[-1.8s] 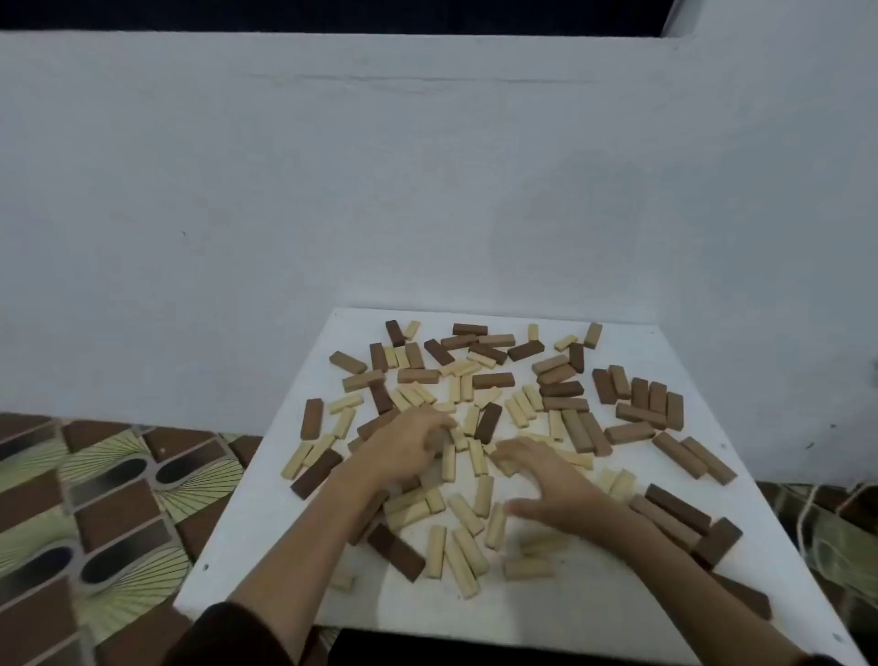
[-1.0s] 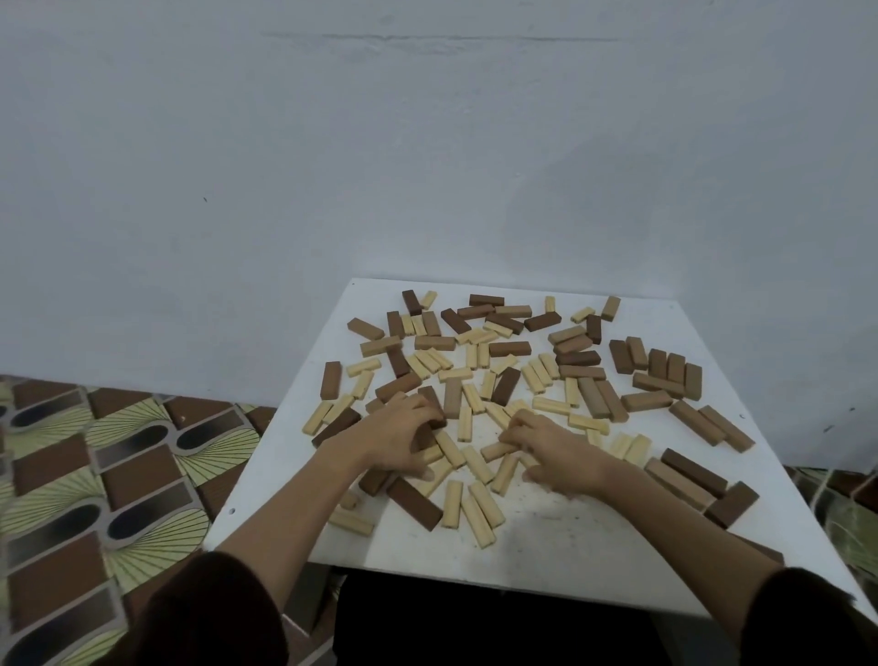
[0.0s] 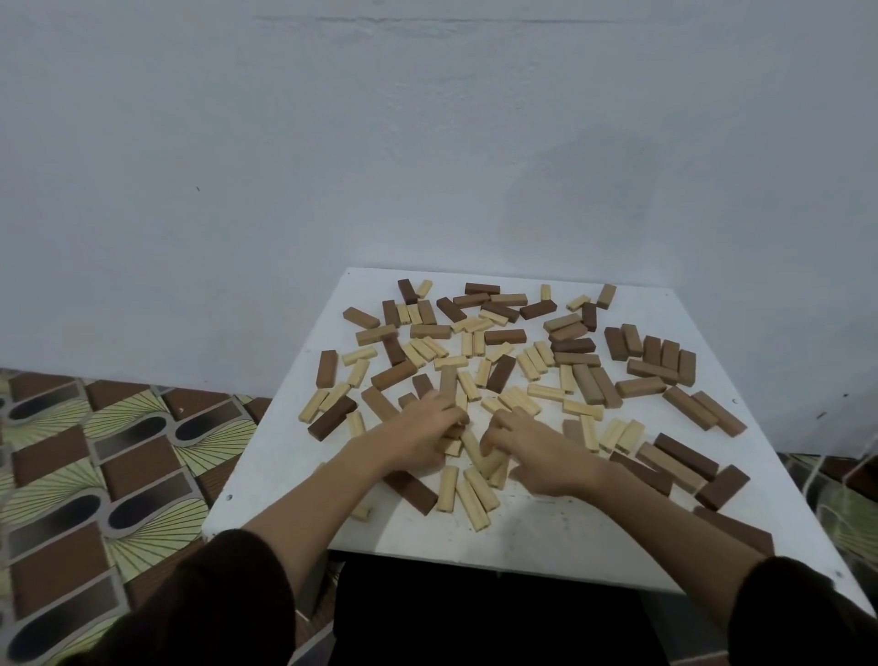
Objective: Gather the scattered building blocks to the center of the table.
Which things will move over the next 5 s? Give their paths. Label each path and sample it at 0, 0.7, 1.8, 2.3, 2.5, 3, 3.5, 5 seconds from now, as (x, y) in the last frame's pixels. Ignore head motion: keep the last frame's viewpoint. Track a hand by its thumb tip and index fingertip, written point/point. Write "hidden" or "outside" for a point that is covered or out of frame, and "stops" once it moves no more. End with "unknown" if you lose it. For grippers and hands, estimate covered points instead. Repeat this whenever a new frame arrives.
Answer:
brown wooden block: (327, 368) (327, 368) (327, 368) (327, 368) (329, 362) (350, 361) (363, 359) hidden
left hand: (445, 442)/(469, 413) (447, 425)/(456, 423) (358, 367)/(352, 353) (332, 373)/(314, 361) (343, 374)/(325, 373) (349, 369)/(338, 353) (366, 367)/(356, 363) (347, 406)/(330, 375)
right hand: (508, 459)/(481, 445) (521, 432)/(519, 424) (461, 439)/(469, 421) (457, 402)/(467, 388) (462, 410)/(465, 386) (452, 376)/(458, 361) (453, 384)/(451, 359) (402, 414)/(408, 382)

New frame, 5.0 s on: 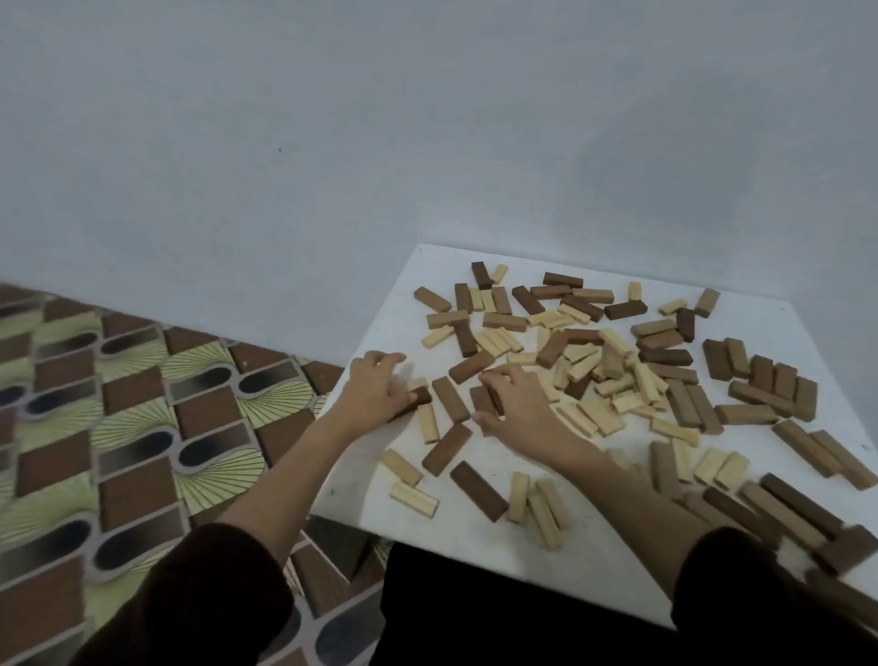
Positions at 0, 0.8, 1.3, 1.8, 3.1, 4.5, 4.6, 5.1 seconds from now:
dark brown wooden block: (479, 490) (479, 490) (479, 490) (479, 490) (480, 453) (538, 417) (546, 408) (614, 342)
brown wooden block: (446, 448) (446, 448) (446, 448) hidden (451, 429) (473, 398) (482, 395) (547, 340)
bunch of pale wooden blocks: (539, 507) (539, 507) (539, 507) (539, 507) hidden (558, 447) (567, 439) (631, 370)
pale wooden block: (413, 499) (413, 499) (413, 499) hidden (424, 458) hidden hidden hidden
dark brown wooden block: (414, 400) (410, 397) (435, 372) (575, 358) hidden hidden hidden hidden
left hand: (417, 392)/(401, 357) (420, 399)/(408, 376) (442, 376)/(431, 353) (576, 370)/(568, 335) (463, 463)/(451, 414) (473, 418)/(454, 413) (481, 416)/(463, 411) (553, 358)/(542, 352)
right hand: (474, 409)/(482, 375) (440, 402)/(464, 366) (480, 389)/(494, 358) (588, 362)/(613, 332) (495, 463)/(507, 446) (541, 426)/(558, 424) (549, 421)/(565, 419) (613, 351)/(632, 362)

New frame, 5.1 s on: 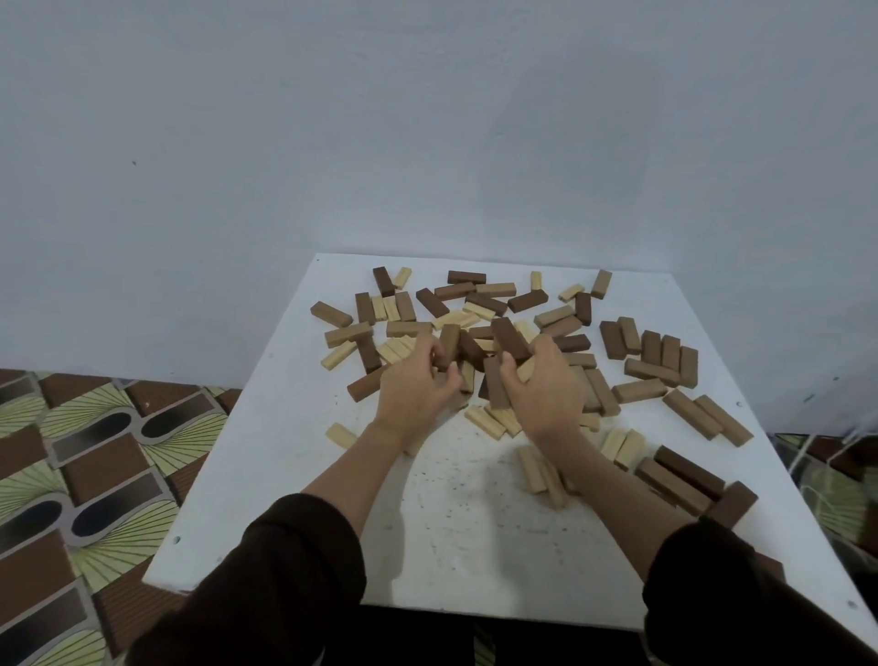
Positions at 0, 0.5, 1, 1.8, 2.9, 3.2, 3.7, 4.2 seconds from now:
brown wooden block: (447, 345) (476, 351) hidden hidden hidden hidden hidden hidden
tan wooden block: (348, 334) (348, 334) (348, 334) (349, 334) (381, 306) (449, 337) (430, 351) (417, 362)
left hand: (452, 365)/(439, 360) (483, 356)/(475, 348) (351, 367)/(361, 329) (345, 357)/(343, 321) (393, 330)/(386, 297) (464, 354)/(451, 325) (438, 356)/(432, 328) (393, 332)/(404, 291)
right hand: (508, 350)/(527, 358) (499, 353)/(523, 347) (427, 367)/(424, 338) (375, 352)/(395, 324) (415, 333)/(425, 305) (476, 349)/(489, 320) (457, 366)/(479, 329) (480, 312)/(446, 302)

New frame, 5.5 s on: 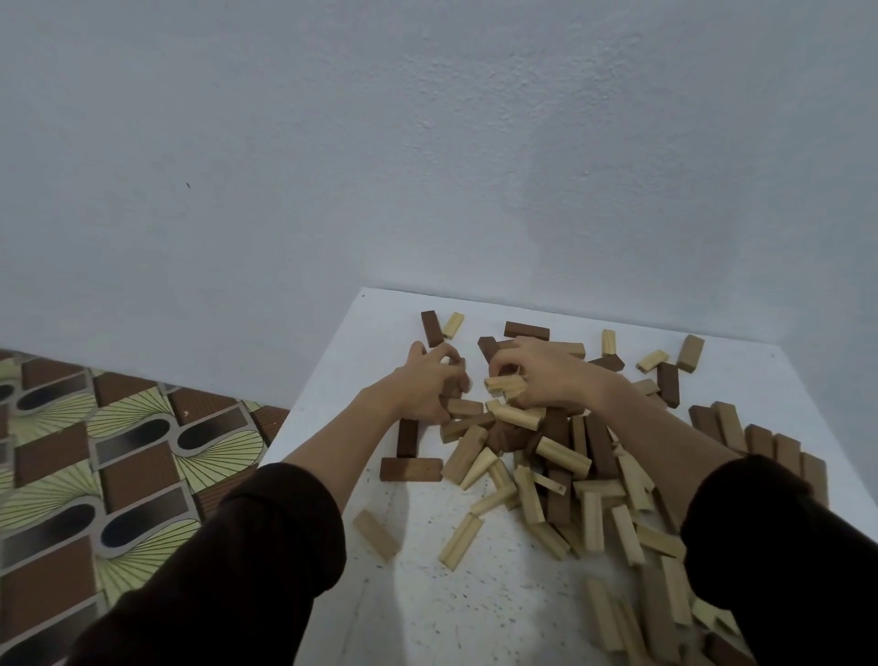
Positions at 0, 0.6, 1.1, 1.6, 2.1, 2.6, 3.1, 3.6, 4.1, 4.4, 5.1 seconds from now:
dark brown wooden block: (432, 327) (432, 327) (432, 327) (436, 315) (430, 326) (423, 337) (433, 398) hidden hidden hidden hidden
pale wooden block: (453, 324) (453, 324) (453, 324) (459, 319) (451, 340) (451, 347) (452, 386) hidden hidden hidden hidden
dark brown wooden block: (527, 331) (527, 331) (527, 331) (527, 331) (508, 329) (506, 360) (461, 436) hidden hidden hidden hidden
dark brown wooden block: (668, 384) (668, 384) (668, 384) (668, 384) (668, 384) (668, 384) (668, 384) (668, 384) (668, 384) (669, 377) (688, 341)
left hand: (446, 419)/(466, 389) (458, 441)/(471, 421) (439, 354)/(431, 324) (458, 327)/(444, 312) (446, 345)/(434, 318) (448, 350)/(444, 337) (437, 414)/(433, 386) (464, 384)/(477, 363) (620, 359)/(600, 355) (613, 372)/(603, 356) (665, 361)/(620, 330)
right hand: (517, 402)/(492, 382) (543, 451)/(509, 444) (546, 363)/(545, 333) (538, 387)/(542, 344) (506, 363)/(508, 331) (504, 376)/(514, 349) (454, 449)/(449, 400) (552, 394)/(555, 345) (671, 391)/(687, 363) (661, 371)/(685, 357) (690, 350)/(701, 345)

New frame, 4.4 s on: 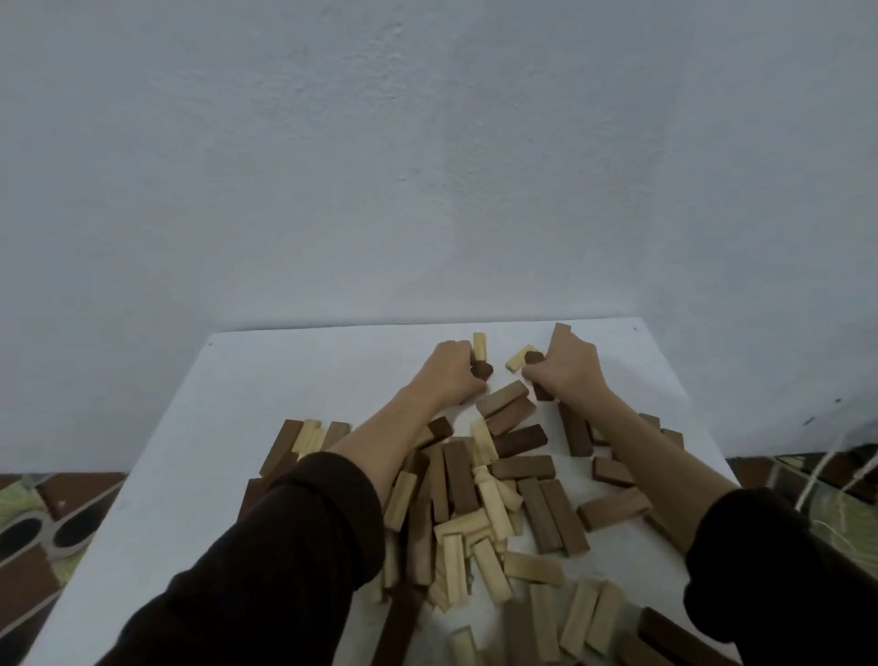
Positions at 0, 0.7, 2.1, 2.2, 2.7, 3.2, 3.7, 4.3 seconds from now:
pale wooden block: (520, 358) (526, 354) (453, 355) (416, 367) hidden hidden hidden hidden
tan wooden block: (560, 336) hidden (496, 368) (463, 388) (383, 436) hidden hidden hidden
dark brown wooden block: (538, 373) (555, 329) (511, 371) (477, 395) (388, 449) hidden hidden hidden
bunch of brown wooden blocks: (638, 434) (638, 434) (638, 434) (638, 434) (638, 434) (638, 434) (638, 434) (612, 432)
left hand: (480, 381)/(471, 365) (534, 356)/(492, 330) (452, 363)/(435, 331) (418, 373)/(402, 343) (330, 565)/(334, 490) (311, 584)/(307, 510) (321, 531)/(324, 466) (526, 456)/(520, 417)
right hand: (528, 369)/(549, 350) (557, 339)/(568, 331) (497, 373)/(507, 384) (459, 399)/(471, 409) (368, 460)/(387, 431) (360, 465)/(378, 417) (424, 424)/(447, 381) (582, 416)/(638, 414)

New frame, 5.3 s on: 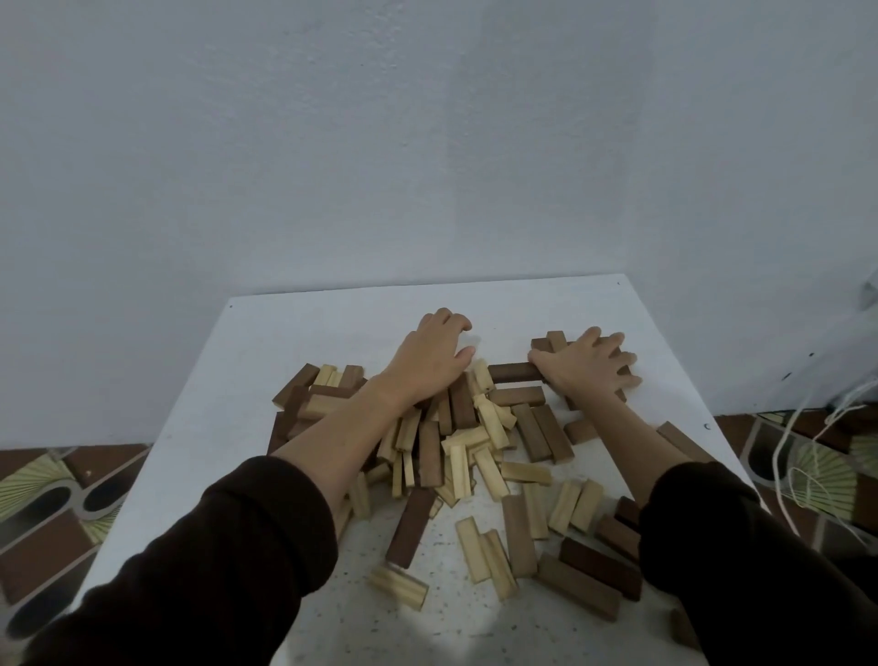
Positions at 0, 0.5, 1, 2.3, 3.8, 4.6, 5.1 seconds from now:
bunch of brown wooden blocks: (576, 360) (573, 357) (471, 354) hidden hidden hidden hidden
pair of brown wooden blocks: (683, 441) (683, 441) (683, 441) (646, 430) (515, 361) (350, 426) (355, 453)
brown wooden block: (580, 430) (580, 430) (580, 430) (580, 430) (449, 338) (370, 366) (378, 364)
left hand: (469, 342)/(467, 322) (442, 330)/(441, 312) (403, 334)/(403, 320) (517, 390)/(534, 359) (447, 353)/(442, 317) (350, 376)/(353, 365) (354, 366)/(358, 345)
right hand: (535, 355)/(598, 334) (534, 357)/(602, 337) (437, 375)/(486, 321) (646, 424)/(667, 402) (505, 376)/(517, 345) (352, 460)/(342, 378) (354, 473)/(358, 371)

